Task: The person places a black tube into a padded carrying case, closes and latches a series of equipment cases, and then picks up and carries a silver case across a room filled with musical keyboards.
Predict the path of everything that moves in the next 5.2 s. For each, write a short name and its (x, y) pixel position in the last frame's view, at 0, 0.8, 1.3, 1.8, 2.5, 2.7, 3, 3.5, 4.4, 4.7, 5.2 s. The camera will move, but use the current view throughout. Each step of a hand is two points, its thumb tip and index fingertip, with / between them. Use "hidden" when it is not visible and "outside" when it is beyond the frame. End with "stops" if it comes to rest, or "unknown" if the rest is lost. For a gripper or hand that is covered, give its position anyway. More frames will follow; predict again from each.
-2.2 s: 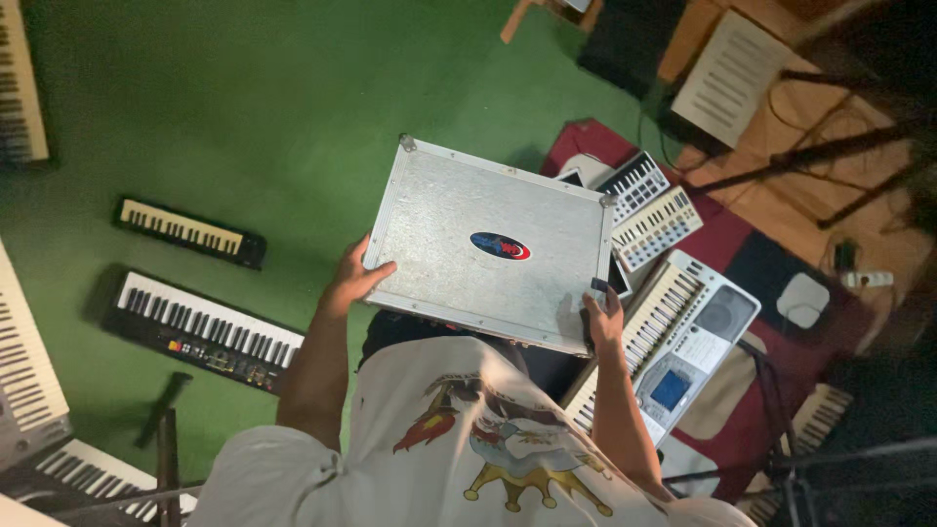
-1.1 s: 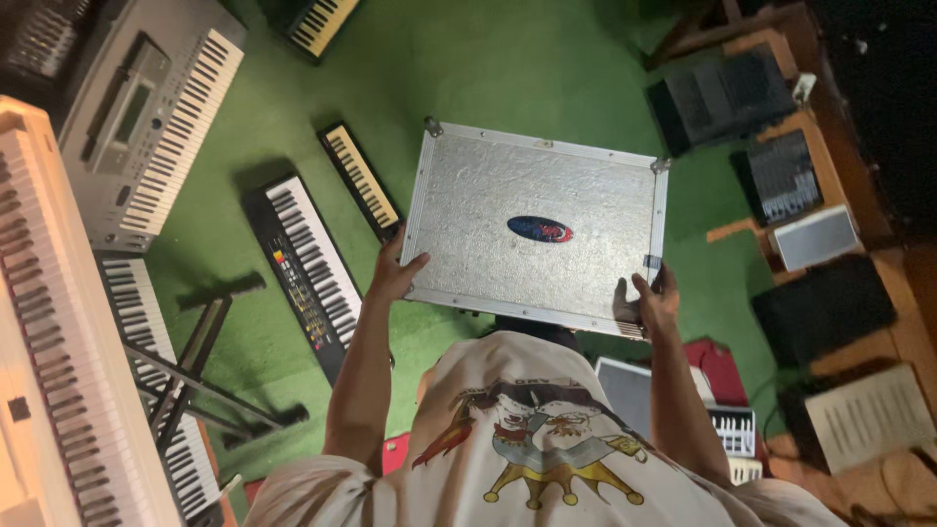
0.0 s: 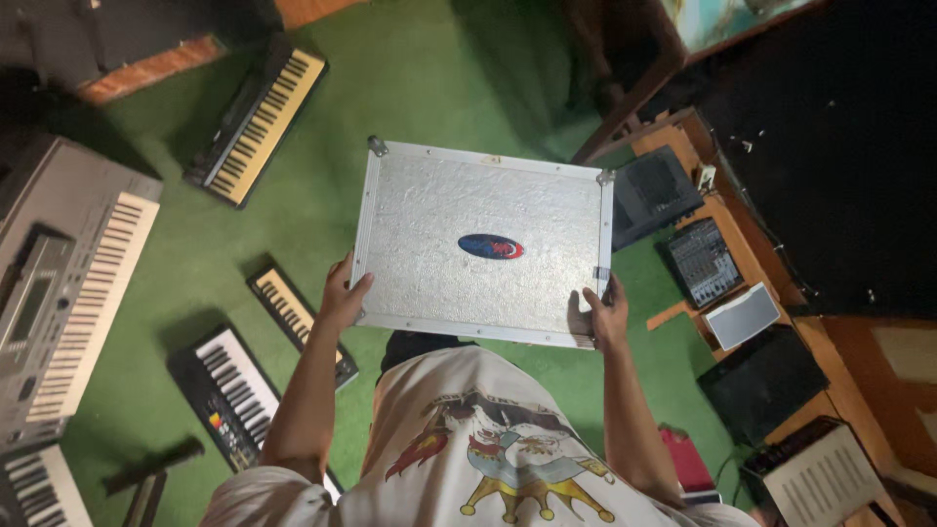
silver case lid with oval sticker: (488, 246) (473, 82) outside outside outside outside outside outside outside outside outside
left hand: (371, 277)/(354, 247) (359, 98)/(342, 74) outside outside outside outside outside outside outside outside outside
right hand: (586, 289)/(605, 269) (565, 125)/(592, 112) outside outside outside outside outside outside outside outside outside

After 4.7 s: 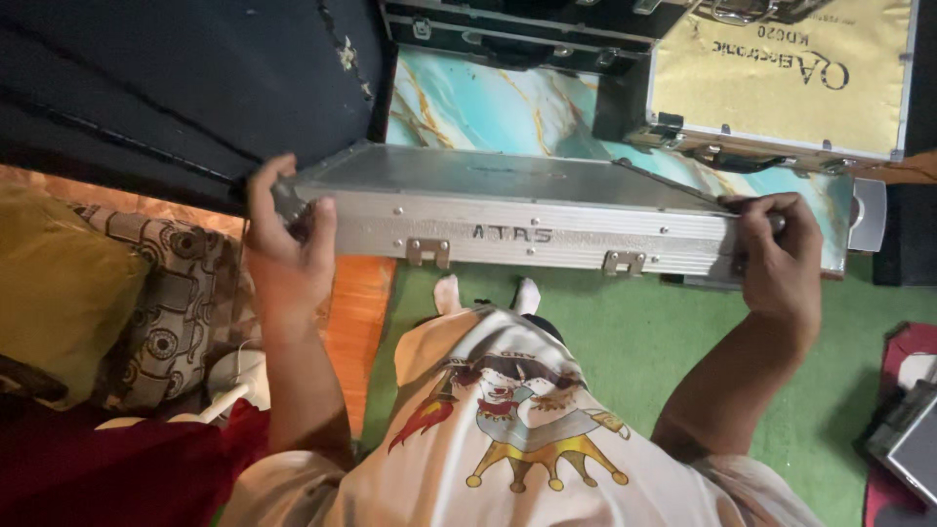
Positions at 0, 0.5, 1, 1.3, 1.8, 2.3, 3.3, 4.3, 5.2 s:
silver case lid with oval sticker: (509, 202) (536, 135) (524, 111) (522, 85) (520, 88) (518, 81) (526, 77) (512, 82) (512, 82)
left hand: (323, 201)/(290, 168) (380, 94)/(351, 45) (366, 118)/(311, 100) (366, 134)/(336, 116) (418, 200)/(387, 171) (429, 184)/(407, 151) (382, 94)/(323, 53) (502, 227)/(503, 208) (563, 323)/(571, 312)
right hand: (749, 206)/(751, 217) (793, 94)/(775, 99) (717, 132)/(766, 102) (663, 139)/(690, 112) (602, 210)/(636, 185) (581, 212)/(614, 177) (662, 152)/(658, 151) (545, 239)/(544, 221) (573, 328)/(581, 315)

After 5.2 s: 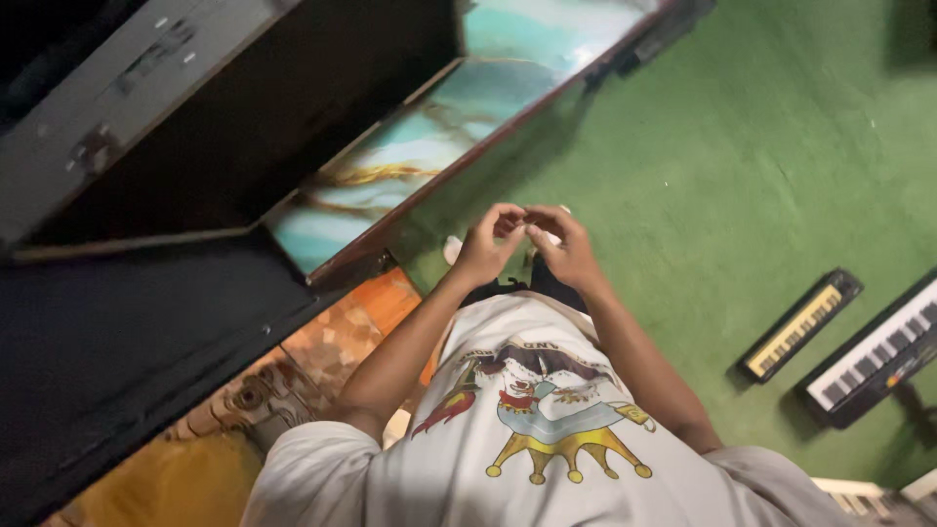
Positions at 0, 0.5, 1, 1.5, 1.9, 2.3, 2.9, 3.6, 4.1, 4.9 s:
left hand: (522, 231)/(521, 215) (703, 237)/(705, 221) (871, 272)/(873, 258) outside outside outside outside outside outside outside
right hand: (531, 229)/(530, 211) (703, 238)/(709, 221) (861, 273)/(869, 259) outside outside outside outside outside outside outside

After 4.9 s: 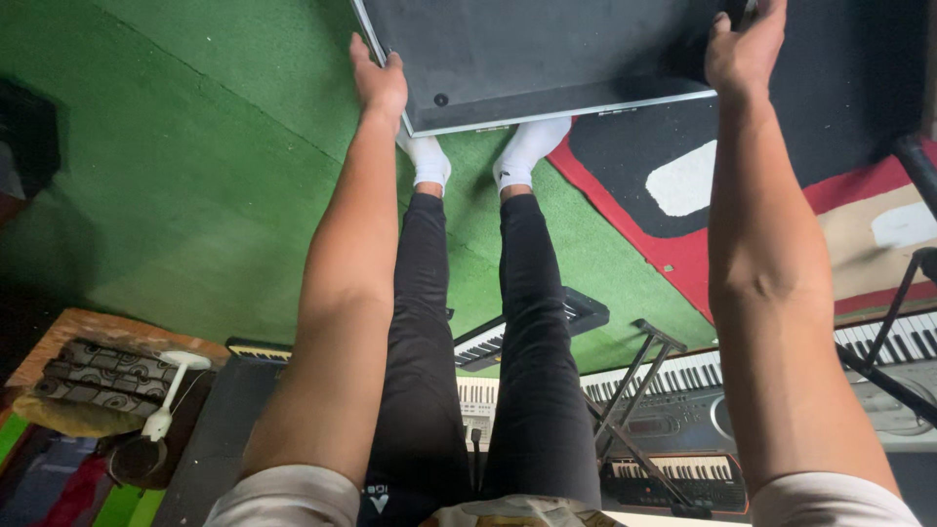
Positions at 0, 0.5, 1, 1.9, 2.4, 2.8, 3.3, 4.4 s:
silver case base with dark lining: (556, 37) (557, 39) (543, 71) (492, 331) (362, 400) (271, 439) (171, 460) outside
left hand: (393, 54)/(353, 31) (394, 50)/(375, 38) (381, 121)/(354, 98) (291, 443)/(257, 417) (292, 511)/(273, 492) (299, 514)/(284, 509) (268, 515)/(262, 513) (21, 511)/(18, 512)
right hand: (722, 17)/outside (750, 6)/(753, 8) (732, 101)/(730, 66) (761, 483)/(788, 456) outside outside outside outside

